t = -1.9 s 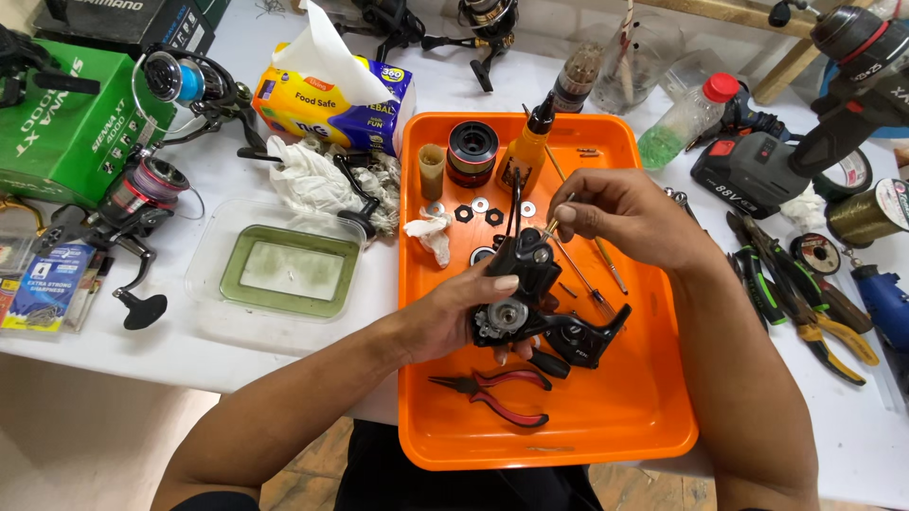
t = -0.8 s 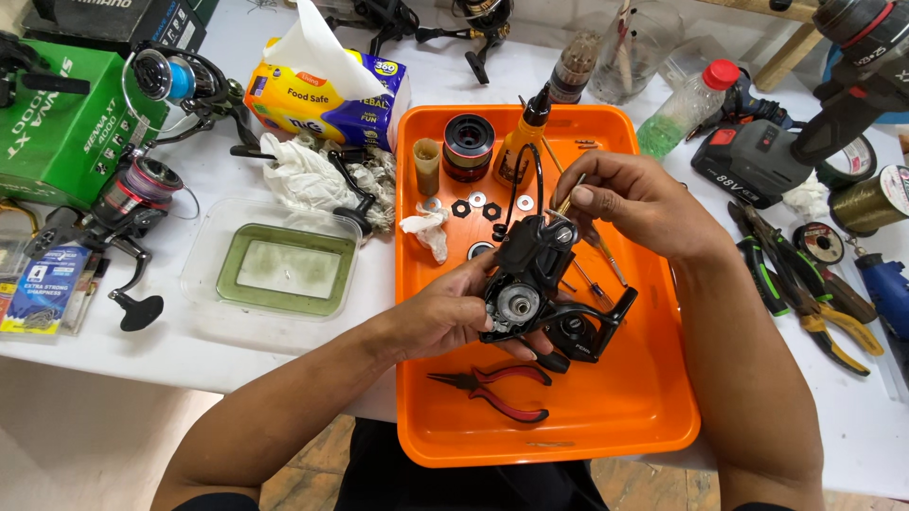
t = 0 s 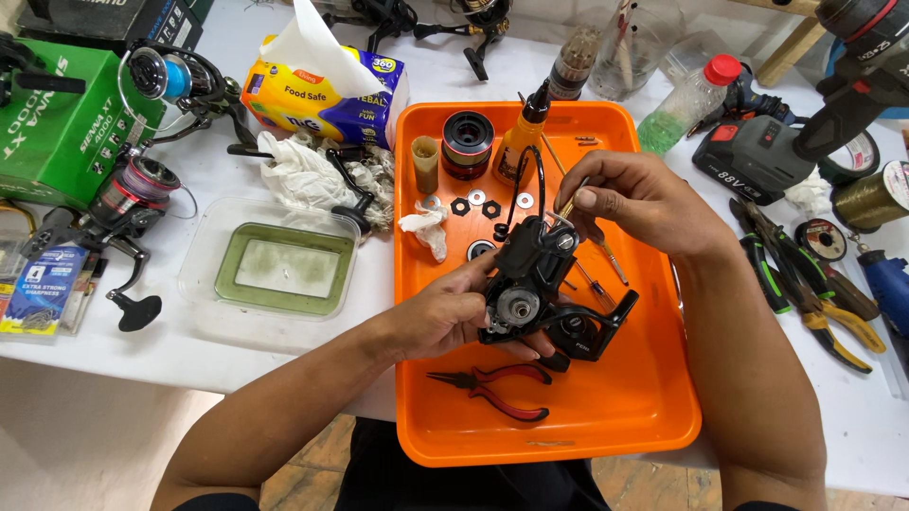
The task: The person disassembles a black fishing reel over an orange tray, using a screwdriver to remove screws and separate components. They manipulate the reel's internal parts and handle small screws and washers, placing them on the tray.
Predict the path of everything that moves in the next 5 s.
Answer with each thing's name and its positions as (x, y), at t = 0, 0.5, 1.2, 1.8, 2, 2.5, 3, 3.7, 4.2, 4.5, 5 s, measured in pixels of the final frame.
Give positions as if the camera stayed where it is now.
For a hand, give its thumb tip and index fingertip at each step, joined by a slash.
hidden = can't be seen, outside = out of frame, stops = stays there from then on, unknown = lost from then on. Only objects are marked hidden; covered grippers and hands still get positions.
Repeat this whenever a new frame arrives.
black fishing reel body: (528, 278) (528, 278) (526, 279) (526, 282) (526, 284) (511, 264) (456, 229) (446, 223) (485, 251) (486, 253) (493, 258)
left hand: (488, 333)/(545, 259) (484, 335)/(543, 257) (485, 342)/(542, 256) (486, 331)/(542, 258) (488, 332)/(543, 257) (491, 295)/(515, 244) (420, 240)/(500, 215) (406, 235)/(490, 209) (449, 234)/(525, 231) (456, 236)/(529, 231) (470, 239)/(534, 252)
right hand: (577, 200)/(560, 203) (579, 201)/(562, 202) (580, 204)/(564, 204) (585, 218)/(567, 215) (582, 220)/(565, 220) (552, 211)/(539, 150) (473, 301)/(479, 287) (457, 287)/(466, 278) (534, 177)/(521, 122) (523, 188)/(503, 133) (517, 150)/(512, 164)

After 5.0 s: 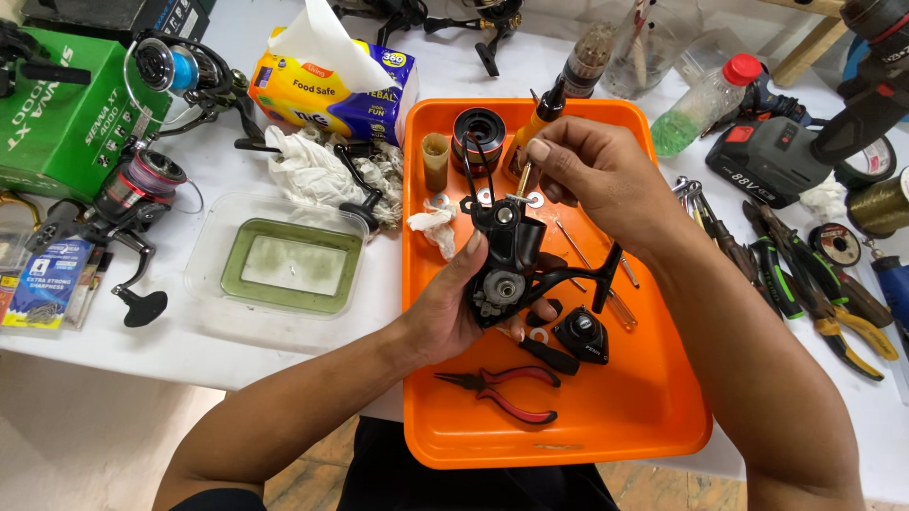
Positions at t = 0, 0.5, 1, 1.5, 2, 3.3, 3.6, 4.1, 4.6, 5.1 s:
black fishing reel body: (506, 260) (505, 257) (504, 255) (443, 210) (435, 205) (460, 222) stops
left hand: (484, 240)/(547, 254) (479, 235)/(546, 250) (479, 235)/(546, 251) (390, 187)/(473, 185) (385, 192)/(462, 176) (441, 215)/(462, 210) (427, 203)/(501, 199) (417, 198)/(491, 192) (421, 204)/(493, 205) (412, 204)/(492, 199)
right hand: (533, 150)/(527, 164) (531, 161)/(528, 174) (534, 155)/(526, 167) (653, 142)/(641, 150) (522, 327)/(522, 318) (485, 271)/(478, 276) (478, 277)/(471, 281) (487, 288)/(466, 278) stops

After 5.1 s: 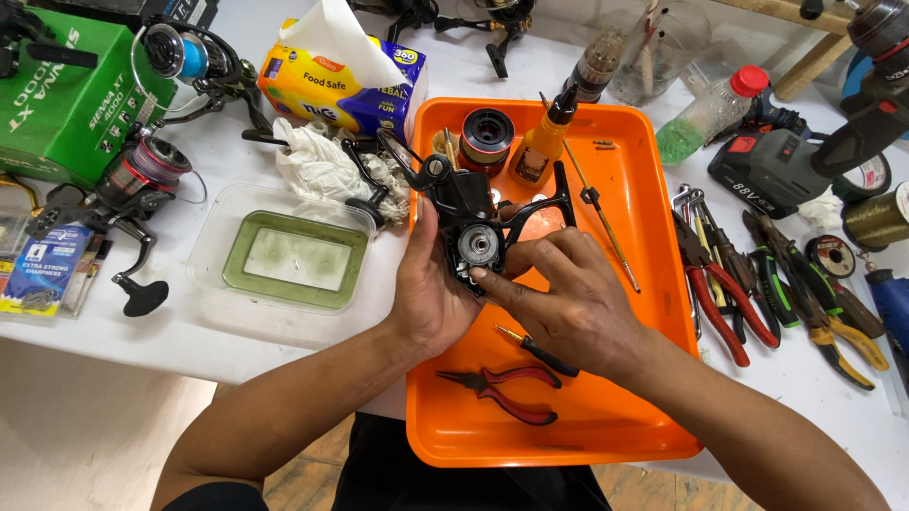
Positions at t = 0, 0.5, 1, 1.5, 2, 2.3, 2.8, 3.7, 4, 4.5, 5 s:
black fishing reel body: (470, 219) (471, 217) (472, 216) (475, 216) (475, 219) (472, 216) (475, 219) (485, 227) stops
black and orange screwdriver: (541, 353) (541, 353) (541, 353) (541, 353) (541, 353) (541, 353) (574, 320) (561, 309) (558, 312) (556, 310) (559, 301)
left hand: (425, 201)/(504, 199) (446, 222)/(487, 194) (485, 285)/(487, 214) (484, 287)/(484, 221) (482, 292)/(489, 223) (485, 288)/(499, 199) (483, 295)/(512, 208) (497, 306)/(521, 213) (500, 305)/(520, 216) (505, 287)/(491, 211) (500, 289)/(488, 218)
right hand: (496, 293)/(474, 277) (497, 294)/(478, 278) (500, 298)/(477, 275) (507, 300)/(484, 274) (512, 303)/(494, 276) (541, 336)/(552, 323) (574, 349)/(583, 326) (555, 325)/(561, 305) (555, 327)/(556, 306) (547, 348)/(573, 315) (557, 332)/(599, 286)

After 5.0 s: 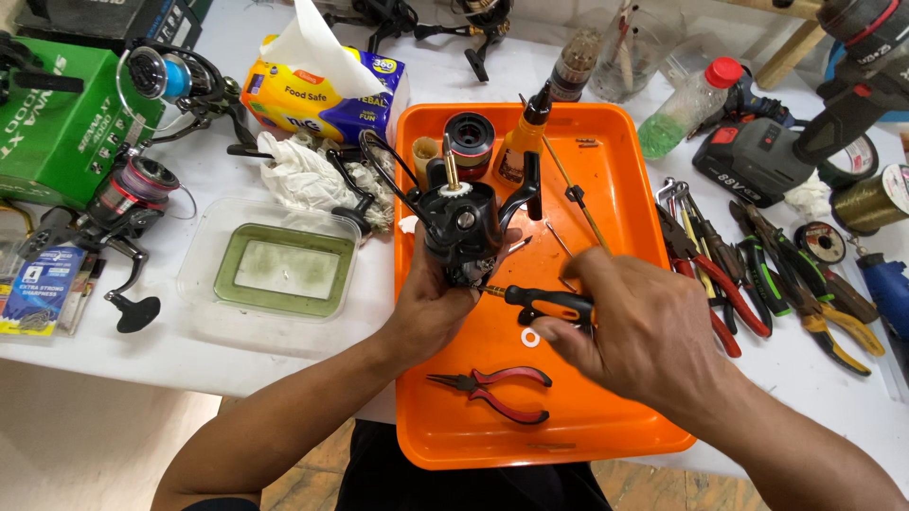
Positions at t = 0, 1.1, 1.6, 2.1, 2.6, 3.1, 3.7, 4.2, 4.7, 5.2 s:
black fishing reel body: (463, 234) (455, 231) (446, 227) (446, 227) (446, 227) (446, 229) (443, 224) (442, 219) stops
left hand: (482, 291)/(465, 221) (476, 283)/(462, 210) (475, 292)/(453, 207) (471, 292)/(450, 210) (470, 292)/(444, 209) (467, 289)/(445, 213) (469, 289)/(438, 205) (468, 283)/(437, 197) stops
right hand: (535, 331)/(578, 283) (556, 333)/(595, 303) (546, 334)/(577, 314) (536, 353)/(559, 292) (540, 338)/(574, 324) (523, 345)/(561, 298) (525, 342)/(559, 285) (528, 322)/(566, 309) (524, 321)/(550, 301) (520, 315)/(533, 301)

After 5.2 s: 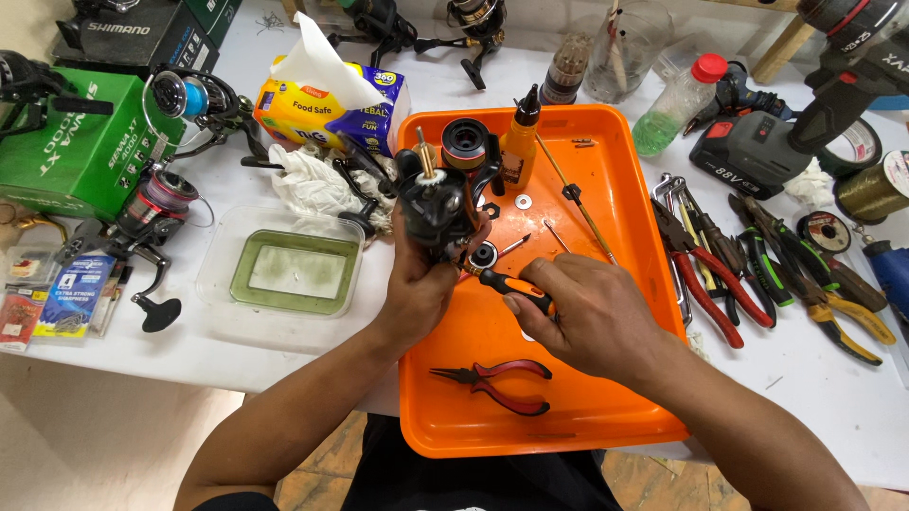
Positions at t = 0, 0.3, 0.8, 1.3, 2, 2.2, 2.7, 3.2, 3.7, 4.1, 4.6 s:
black fishing reel body: (438, 214) (388, 196) (366, 185) (372, 185) (390, 196) (409, 202) stops
black and orange screwdriver: (510, 288) (539, 245) (461, 296) (458, 302) (487, 289) (476, 290) (476, 307) (497, 309) (507, 306) (513, 305) (522, 294)
left hand: (463, 275)/(430, 195) (423, 255)/(373, 182) (408, 244)/(360, 170) (412, 250)/(375, 176) (420, 272)/(393, 181) (434, 286)/(421, 192) (429, 282)/(437, 199) (431, 281)/(431, 198) (439, 280)/(432, 198) (438, 283)/(435, 197) (442, 288)/(440, 197)
right hand: (512, 304)/(526, 292) (537, 272)/(519, 258) (469, 301)/(451, 290) (467, 311)/(454, 300) (445, 266)/(437, 261) (432, 263)/(427, 265) (439, 265)/(420, 263) (451, 288)/(427, 269) (457, 295)/(427, 269) (462, 299)/(431, 270) (481, 299)/(452, 250)

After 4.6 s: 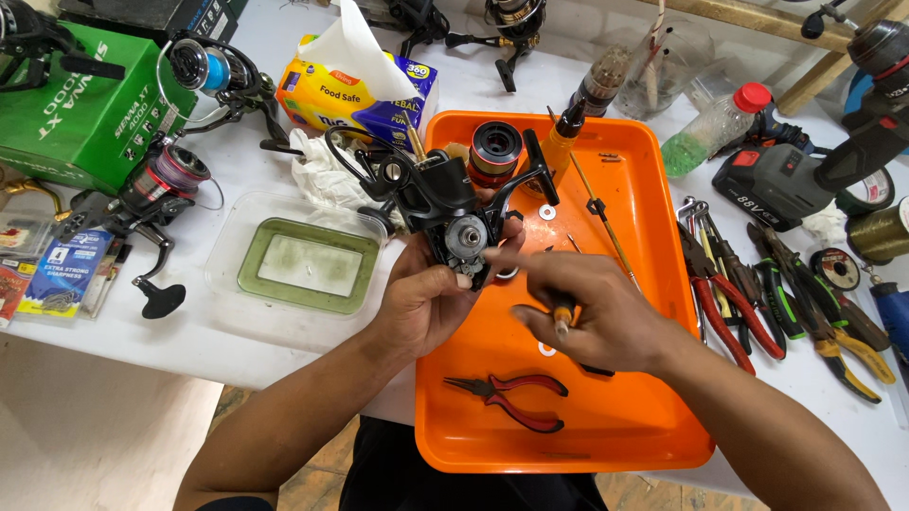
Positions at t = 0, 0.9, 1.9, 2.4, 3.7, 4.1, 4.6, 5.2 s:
black fishing reel body: (449, 210) (463, 219) (459, 220) (462, 223) (462, 222) (466, 226) (461, 223) (458, 223)
black and orange screwdriver: (564, 314) (538, 295) (542, 292) (546, 306) (551, 298) (555, 299) (550, 304) (543, 306)
left hand: (474, 299)/(479, 204) (481, 298)/(491, 207) (480, 291)/(470, 218) (486, 290)/(467, 218) (489, 298)/(472, 223) (491, 301)/(474, 223) (489, 298)/(470, 220) (488, 295)/(467, 216)
right hand: (518, 314)/(494, 262) (547, 312)/(531, 289) (557, 322)/(587, 285) (540, 356)/(610, 321) (555, 331)/(599, 314) (554, 338)/(586, 294) (552, 333)/(598, 320) (542, 344)/(591, 323)

